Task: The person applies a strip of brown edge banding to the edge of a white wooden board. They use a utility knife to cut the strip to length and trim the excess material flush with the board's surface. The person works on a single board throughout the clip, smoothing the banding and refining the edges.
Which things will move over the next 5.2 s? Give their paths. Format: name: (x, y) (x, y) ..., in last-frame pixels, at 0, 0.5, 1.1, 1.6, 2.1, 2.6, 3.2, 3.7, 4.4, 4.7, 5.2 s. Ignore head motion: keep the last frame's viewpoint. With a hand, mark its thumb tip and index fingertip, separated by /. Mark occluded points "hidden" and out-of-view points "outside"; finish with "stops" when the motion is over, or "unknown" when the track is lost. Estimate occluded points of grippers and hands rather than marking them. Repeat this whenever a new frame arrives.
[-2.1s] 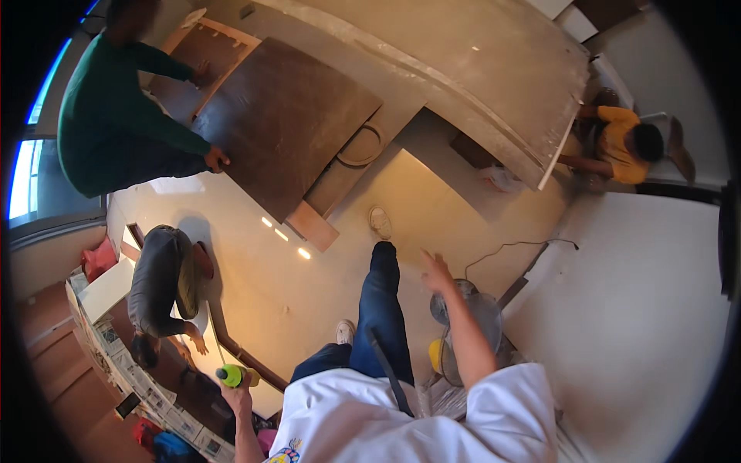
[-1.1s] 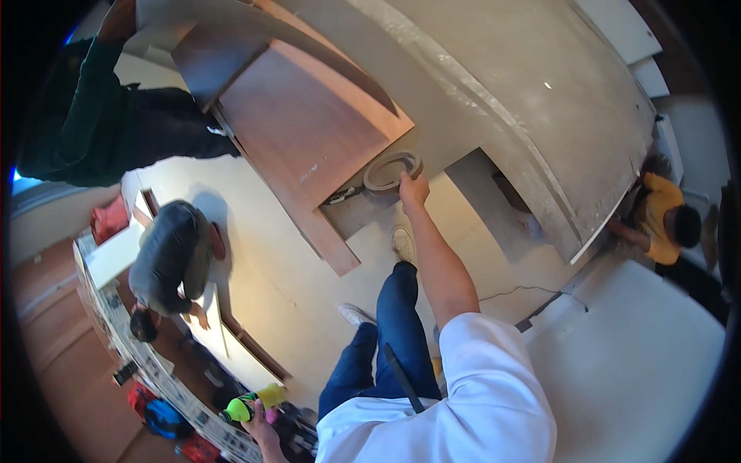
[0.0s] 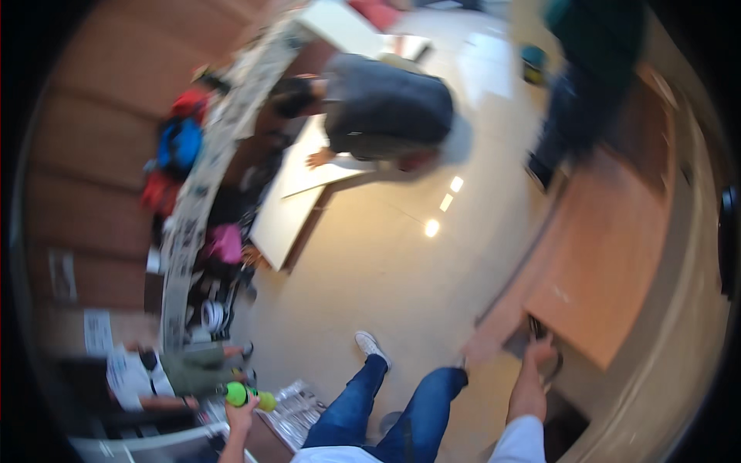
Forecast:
green plastic bottle: (247, 397) (251, 405) (203, 367) (168, 332) (141, 272) (146, 250) (151, 255) (144, 258) stops
roll of brown edge banding: (548, 363) hidden hidden (228, 287) (170, 256) (151, 293) (130, 284) (132, 269) (145, 267) (145, 267) (166, 260)
black utility knife: (536, 329) (525, 377) (340, 338) (231, 275) (176, 257) (152, 282) (133, 282) (141, 283) (140, 298) (154, 279) (174, 283)
left hand: (256, 400)/(244, 393) (259, 405)/(248, 400) (210, 365)/(206, 365) (172, 327)/(170, 329) (142, 270)/(138, 271) (147, 251)/(143, 249) (151, 260)/(150, 258) (142, 288)/(145, 287) (137, 298)/(142, 295) (155, 281)/(159, 280) (172, 265)/(172, 261)
right hand: (531, 334)/(550, 329) (525, 372)/(535, 363) (358, 335)/(367, 337) (244, 275)/(246, 274) (183, 254)/(183, 253) (158, 286)/(156, 292) (138, 288)/(139, 287) (131, 273)/(131, 261) (171, 255)/(176, 248) (155, 277)/(160, 280) (177, 292)/(182, 283)

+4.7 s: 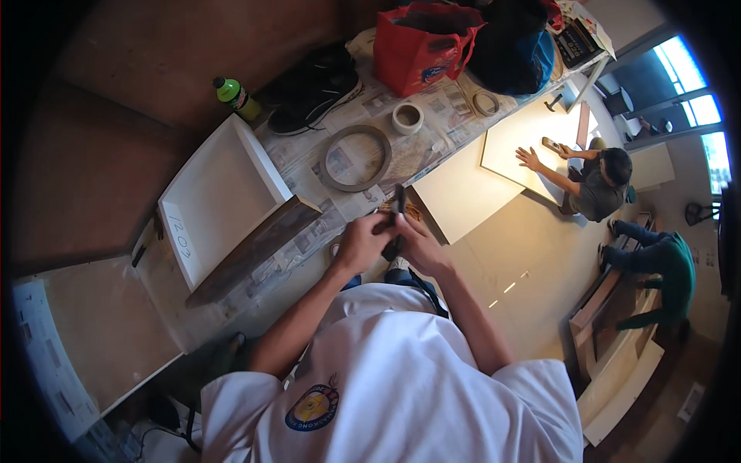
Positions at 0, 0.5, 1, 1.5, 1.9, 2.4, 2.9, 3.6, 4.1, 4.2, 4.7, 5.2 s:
roll of brown edge banding: (355, 159) (355, 154) (370, 172) (410, 223) (356, 242) (361, 238) (419, 235) (460, 221) (458, 200) (446, 216) (417, 247) (472, 322)
black utility knife: (396, 220) (465, 255) (404, 155) (374, 155) stops
left hand: (395, 226)/(395, 223) (379, 177)/(371, 166) (372, 184)/(372, 197) (367, 195)/(370, 201) (345, 241)/(341, 223) (355, 250)/(339, 226) (345, 247)/(339, 241) (320, 231)/(317, 230) (304, 238)/(302, 233) (294, 232)/(291, 230) (264, 153)/(253, 143) (247, 86)/(240, 85)
right hand: (400, 217)/(385, 218) (457, 271)/(460, 253) (403, 162)/(412, 146) (464, 218)/(457, 212) (421, 259)/(421, 257) (410, 266)/(417, 256) (392, 251)/(409, 247) (443, 237)/(448, 238) (429, 237)/(446, 234) (424, 248)/(438, 245) (409, 269)/(422, 266) (453, 327)/(459, 327)

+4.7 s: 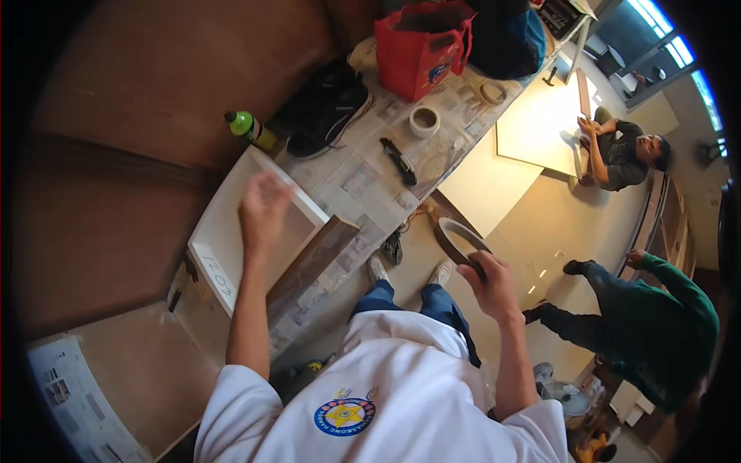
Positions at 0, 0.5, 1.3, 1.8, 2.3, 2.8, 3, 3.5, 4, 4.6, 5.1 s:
green plastic bottle: (251, 130) (240, 134) (472, 86) (460, 89) (474, 93) stops
roll of brown edge banding: (464, 244) (516, 302) (548, 289) (564, 265) (513, 244) (448, 259) (437, 259) (409, 233) (422, 221) (368, 265) (327, 296)
left hand: (286, 186)/(272, 179) (248, 124)/(241, 125) (476, 91)/(467, 73) (458, 98)/(443, 76) (498, 233)/(473, 212) (402, 266)/(405, 257) (391, 263)/(394, 258) (328, 212)/(313, 216) (362, 204)/(367, 195) (359, 286)/(344, 256) (281, 297)/(276, 275)
right hand: (458, 268)/(469, 262) (511, 315)/(515, 314) (551, 296)/(550, 298) (567, 279)/(564, 278) (531, 268)/(520, 255) (485, 259)/(469, 255) (475, 251)/(466, 252) (426, 243)/(412, 229) (453, 237)/(441, 210) (420, 237)/(405, 249) (374, 272)/(364, 261)

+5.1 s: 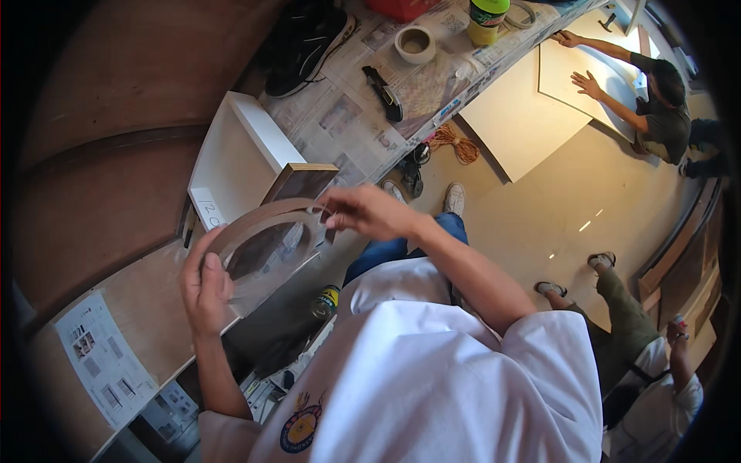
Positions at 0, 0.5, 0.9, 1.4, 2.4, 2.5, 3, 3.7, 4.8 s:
roll of brown edge banding: (264, 250) (233, 218) (228, 206) (215, 196) stops
left hand: (208, 254)/(217, 228) (251, 192)/(253, 182) (246, 180)/(249, 168) (241, 165)/(246, 154) (249, 159)/(250, 153) stops
right hand: (326, 224)/(320, 210) (340, 169)/(329, 158) (340, 171)/(330, 161) (338, 172)/(329, 162) (337, 173)/(323, 164) (337, 173)/(324, 164) (325, 180)/(329, 168) (306, 162)/(332, 162) (291, 165)/(284, 160)

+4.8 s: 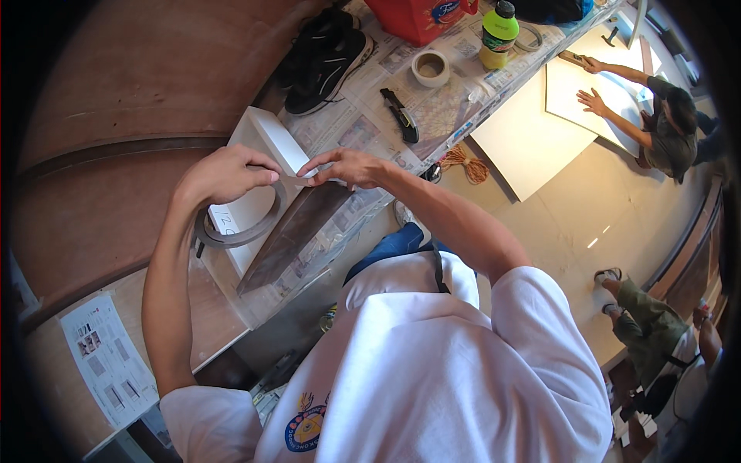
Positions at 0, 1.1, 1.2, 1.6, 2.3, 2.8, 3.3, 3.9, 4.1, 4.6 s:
roll of brown edge banding: (240, 211) (308, 133) (334, 125) (365, 145) (377, 150) (378, 152) (384, 150) (371, 137) (366, 129) (376, 140)
black utility knife: (399, 116) (399, 116) (399, 116) (399, 116) (399, 116) (402, 109) (403, 95) (297, 219) (182, 429) (525, 271)
left hand: (273, 177)/(273, 172) (324, 157)/(310, 146) (344, 148)/(338, 130) (389, 163)/(393, 137) (423, 176)/(422, 175) (426, 191)/(428, 187) (421, 189)/(423, 184) (394, 145)/(396, 140) (381, 139)/(383, 137) (417, 159)/(419, 154)
right hand: (312, 183)/(304, 177) (399, 143)/(398, 138) (410, 135)/(411, 132) (432, 158)/(434, 150) (433, 177)/(437, 166) (431, 110)/(434, 103) (410, 101)/(415, 101) (378, 299)/(357, 236) (272, 424)/(239, 386) (510, 288)/(528, 235)

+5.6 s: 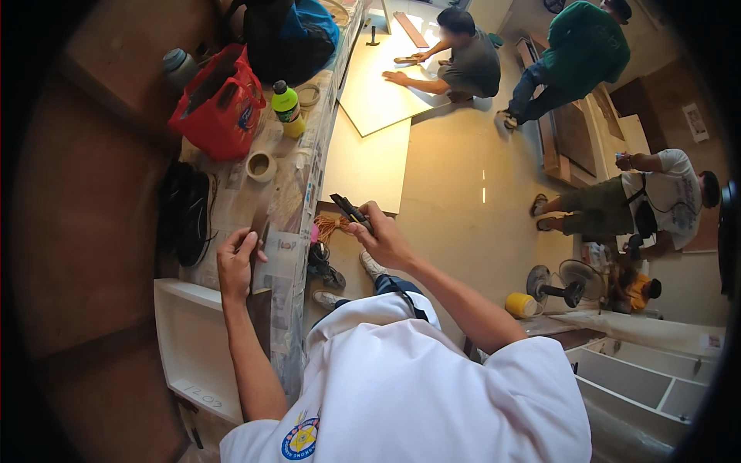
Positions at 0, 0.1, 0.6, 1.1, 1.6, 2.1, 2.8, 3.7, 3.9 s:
roll of brown edge banding: (257, 237) (262, 239) (263, 240) (264, 240) (270, 243) (270, 244) (272, 243) (266, 241) (267, 241)
black utility knife: (353, 213) (342, 216) (307, 216) (293, 245) (305, 261) (309, 265) (307, 262) stops
left hand: (254, 234)/(258, 232) (261, 234)/(265, 233) (264, 235)/(269, 236) (268, 234)/(273, 235) (274, 236)/(281, 236) (272, 238)/(280, 236) (274, 236)/(281, 239) (265, 232)/(276, 239) (266, 232)/(276, 239)
right hand: (349, 224)/(357, 218) (341, 227)/(348, 221) (313, 224)/(325, 234) (300, 247)/(291, 230) (302, 252)/(287, 232) (298, 253)/(288, 230) (299, 251)/(290, 228) (294, 247)/(289, 223) (295, 247)/(290, 223)

